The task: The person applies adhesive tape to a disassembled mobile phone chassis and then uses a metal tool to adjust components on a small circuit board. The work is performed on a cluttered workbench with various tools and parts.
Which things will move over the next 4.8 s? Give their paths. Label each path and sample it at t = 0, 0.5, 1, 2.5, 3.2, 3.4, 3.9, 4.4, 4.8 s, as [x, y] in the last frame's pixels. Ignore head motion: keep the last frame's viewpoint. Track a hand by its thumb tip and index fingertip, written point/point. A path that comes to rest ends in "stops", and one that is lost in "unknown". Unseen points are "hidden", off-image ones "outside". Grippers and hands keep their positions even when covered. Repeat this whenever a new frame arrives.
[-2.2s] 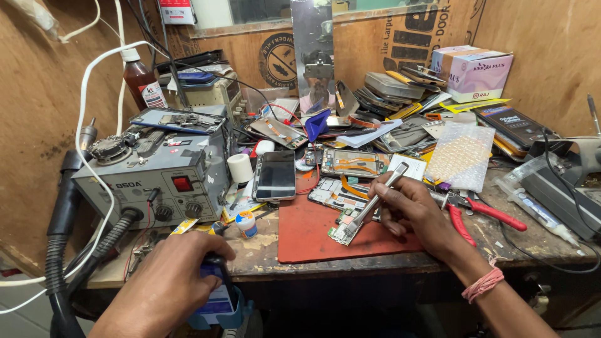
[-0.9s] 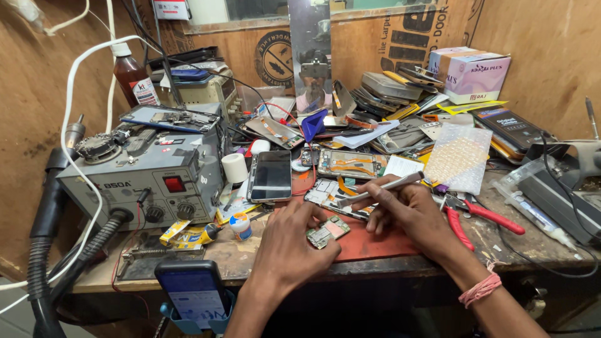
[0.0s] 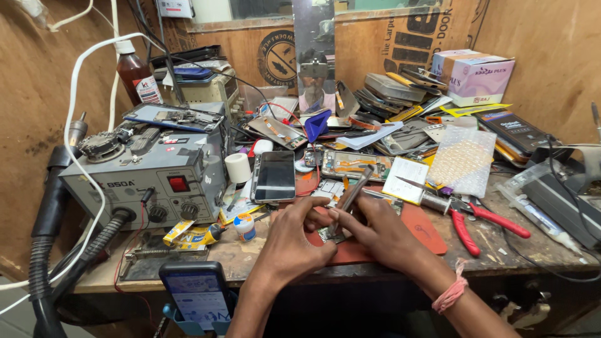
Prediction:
metal tweezers: [350, 198] [351, 197] [351, 198] [352, 207] [372, 196] [359, 192] [361, 214] [355, 208] [354, 209]
small green circuit board: [333, 233] [335, 233] [335, 232] [341, 230] [322, 213] [323, 215] [319, 215] [313, 216] [316, 219]
left hand: [330, 242]/[325, 204] [329, 240]/[324, 203] [327, 242]/[323, 204] [331, 229]/[331, 222] [320, 219]/[310, 206] [320, 227]/[316, 203] [318, 226]/[314, 203] stops
right hand: [336, 214]/[340, 214] [336, 210]/[345, 208] [336, 210]/[345, 210] [364, 189]/[373, 189] [385, 173]/[377, 177] [337, 217]/[346, 220] [331, 221]/[332, 212] [322, 214]/[327, 214] [323, 216]/[327, 214]

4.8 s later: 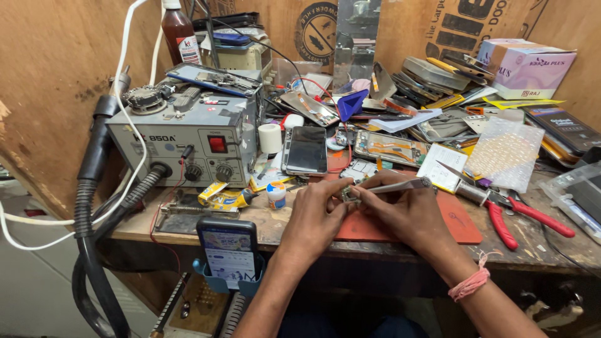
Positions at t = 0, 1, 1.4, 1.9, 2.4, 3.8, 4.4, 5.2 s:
metal tweezers: [390, 188] [386, 187] [418, 158] [400, 168] [390, 184] [389, 185] [390, 186] [384, 190]
right hand: [357, 192]/[360, 191] [356, 195]/[356, 192] [399, 154]/[385, 166] [397, 167]/[402, 164] [402, 175]/[385, 179] [359, 190]/[358, 182] [358, 193]/[359, 185] [355, 201]/[352, 190]

